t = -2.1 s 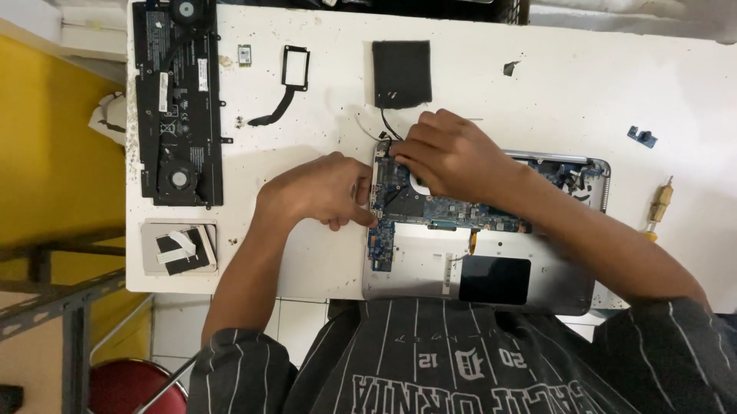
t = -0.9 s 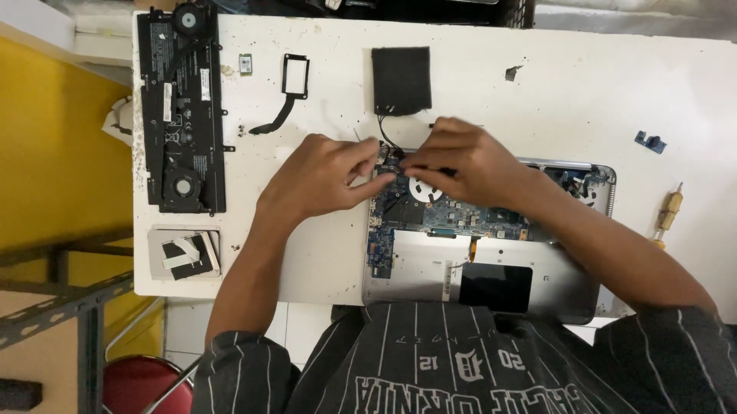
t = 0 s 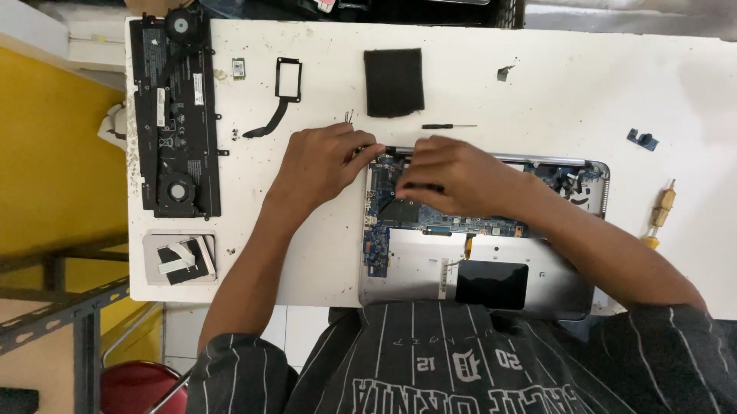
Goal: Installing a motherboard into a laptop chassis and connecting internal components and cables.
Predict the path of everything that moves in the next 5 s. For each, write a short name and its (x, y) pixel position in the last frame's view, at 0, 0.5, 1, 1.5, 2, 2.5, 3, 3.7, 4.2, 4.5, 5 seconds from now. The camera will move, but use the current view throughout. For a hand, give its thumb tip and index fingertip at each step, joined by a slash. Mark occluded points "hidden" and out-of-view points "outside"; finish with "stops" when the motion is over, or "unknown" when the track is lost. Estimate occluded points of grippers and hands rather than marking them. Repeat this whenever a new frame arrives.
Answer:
small black brush: (418, 187) (435, 213) (445, 218) (445, 218) (444, 207) (453, 227) (445, 231) (453, 208) (446, 176) (447, 178) (451, 203)
thin black antenna wires: (350, 121) (376, 135) (354, 125) stops
left hand: (379, 149)/(375, 146) (411, 194)/(416, 142) (418, 235)/(448, 164) (431, 240)/(454, 157) (406, 237)/(448, 161) (395, 239)/(444, 163) (396, 239)/(423, 156) (429, 249)/(441, 146) (429, 253)/(432, 149) (426, 255)/(431, 154) (425, 253)/(428, 159)
right hand: (399, 198)/(396, 193) (420, 226)/(418, 220) (433, 234)/(428, 219) (432, 233)/(432, 224) (438, 210)/(436, 205) (430, 239)/(431, 227) (430, 241)/(427, 228) (446, 217)/(441, 212) (441, 177)/(439, 172) (444, 182)/(439, 177) (436, 211)/(430, 207)

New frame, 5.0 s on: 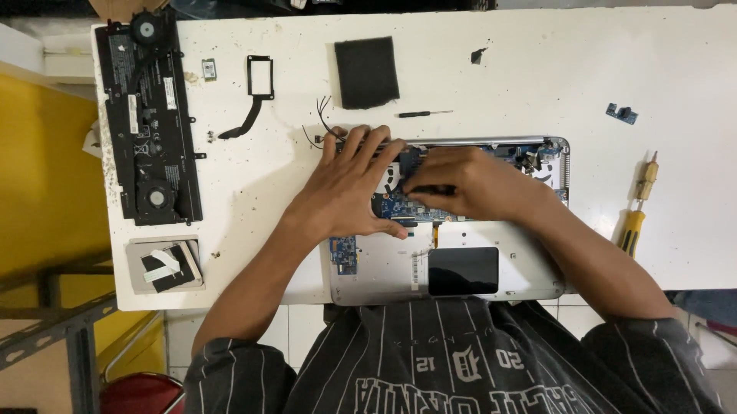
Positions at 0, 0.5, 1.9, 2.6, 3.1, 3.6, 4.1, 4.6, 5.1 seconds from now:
small black brush: (426, 190) (428, 171) (432, 191) (441, 194) (439, 188) (440, 209) (446, 184) (449, 216) (459, 190)
left hand: (405, 243)/(402, 148) (407, 243)/(403, 146) (410, 239)/(405, 149) (412, 235)/(407, 146) (411, 238)/(406, 147) (412, 239)/(405, 149) (413, 241)/(404, 150) (425, 244)/(420, 152) (466, 223)/(471, 132)
right hand: (412, 199)/(405, 196) (423, 181)/(418, 172) (421, 194)/(414, 192) (427, 203)/(421, 201) (445, 191)/(431, 189) (435, 217)/(423, 215) (436, 185)/(429, 180) (438, 225)/(430, 220) (443, 198)/(435, 195)

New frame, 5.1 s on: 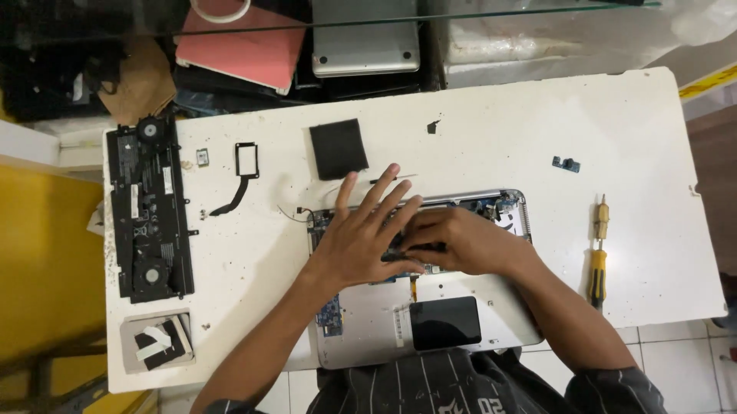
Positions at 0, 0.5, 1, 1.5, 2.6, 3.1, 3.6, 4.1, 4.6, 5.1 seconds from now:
small black brush: (421, 247) (426, 240) (423, 238) (414, 208) (416, 199) (419, 222) (426, 277) (427, 242) (446, 277) (465, 256)
left hand: (431, 278)/(422, 199) (416, 280)/(414, 199) (412, 282)/(403, 202) (409, 282)/(393, 211) (410, 275)/(392, 205) (412, 281)/(396, 206) (405, 277)/(396, 208) (402, 276)/(398, 206) (422, 280)/(414, 205) (453, 282)/(458, 200)
right hand: (408, 256)/(401, 253) (407, 242)/(405, 241) (402, 244)/(401, 238) (409, 210)/(403, 201) (405, 205)/(407, 197) (405, 228)/(404, 223) (413, 286)/(414, 284) (417, 248)/(411, 244) (434, 288)/(433, 285) (451, 261)/(449, 255)

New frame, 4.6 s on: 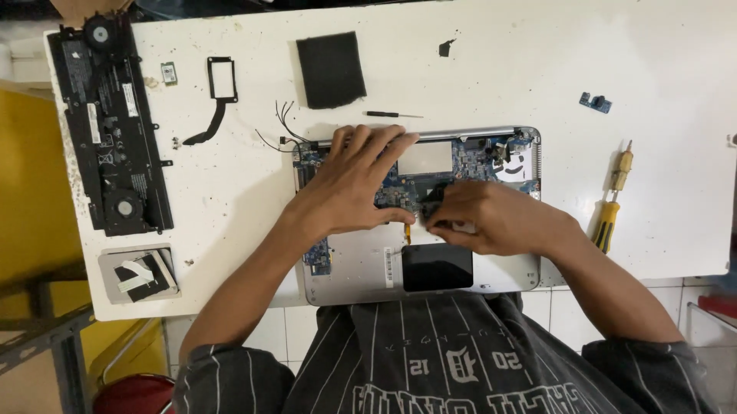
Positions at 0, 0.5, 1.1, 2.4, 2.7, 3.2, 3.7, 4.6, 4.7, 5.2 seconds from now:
open silver laptop chassis with motherboard: (419, 216) (424, 218) (412, 220) (413, 227) stops
small black brush: (443, 223) (467, 201) (457, 200) (470, 154) (472, 157) (474, 170) (479, 176) (449, 147) (457, 142) (473, 151)
left hand: (416, 225)/(414, 141) (450, 229)/(465, 136) (439, 229)/(449, 145) (432, 231)/(449, 141) (431, 237)/(449, 139) (432, 237)/(450, 141) (432, 238)/(448, 142) (427, 220)/(442, 115) (424, 216)/(440, 113) (423, 196)/(433, 135)
right hand: (429, 235)/(428, 231) (450, 206)/(449, 199) (442, 202)/(439, 193) (455, 162)/(455, 152) (458, 165)/(460, 156) (457, 184)/(451, 172) (468, 191)/(459, 182) (423, 155)/(428, 146) (432, 146)/(437, 140) (460, 159)/(464, 150)

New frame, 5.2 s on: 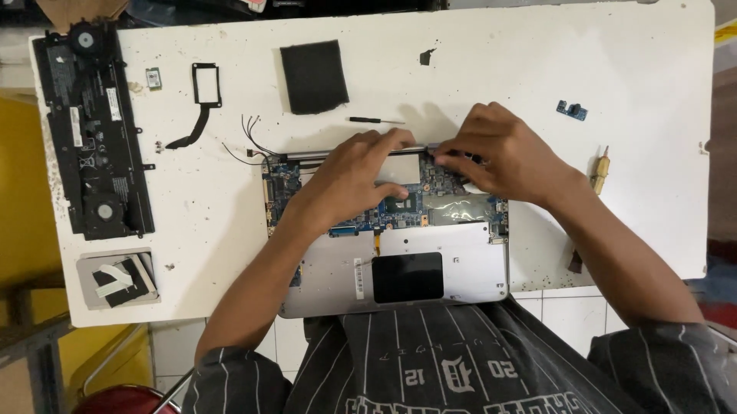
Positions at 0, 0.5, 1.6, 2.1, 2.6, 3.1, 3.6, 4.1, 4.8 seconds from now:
small black brush: (450, 155) (446, 167) (460, 165) (459, 178) (488, 195) (478, 188) (468, 187) (466, 158) (474, 170)
black display cable with connector: hidden hidden hidden hidden (477, 159) (481, 142) (470, 138) (474, 128) (474, 127)
left hand: (404, 199)/(412, 139) (417, 218)/(421, 161) (427, 207)/(426, 157) (427, 215)/(431, 161) (453, 185)/(461, 143) (479, 143)/(483, 147) (468, 143)/(472, 132) (468, 129)/(476, 121) (471, 132)/(477, 119)
right hand: (437, 162)/(441, 154) (437, 175)/(438, 167) (451, 172)/(450, 166) (447, 187)/(447, 182) (480, 205)/(473, 194) (464, 197)/(463, 189) (452, 196)/(452, 191) (458, 168)/(461, 162) (458, 185)/(467, 170)

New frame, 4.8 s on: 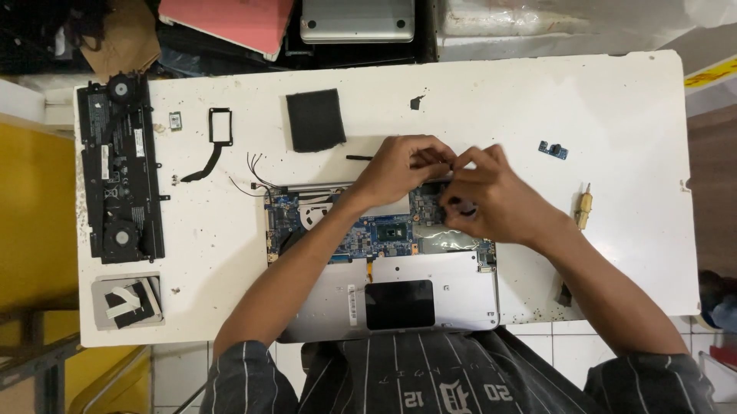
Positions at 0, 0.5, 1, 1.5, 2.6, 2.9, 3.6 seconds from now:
small black brush: (456, 206) (450, 211) (451, 205) (469, 178) (459, 219) (460, 213) (493, 178)
left hand: (452, 171)/(457, 159) (447, 169)/(457, 157) (447, 169)/(457, 157) (447, 165)/(455, 152) (426, 234)/(436, 190) (430, 238)/(442, 181) (429, 237)/(447, 183)
right hand: (441, 219)/(449, 206) (433, 219)/(429, 216) (438, 213)/(434, 206) (460, 180)/(462, 174) (442, 228)/(441, 221) (443, 221)/(444, 213) (488, 175)/(490, 175)

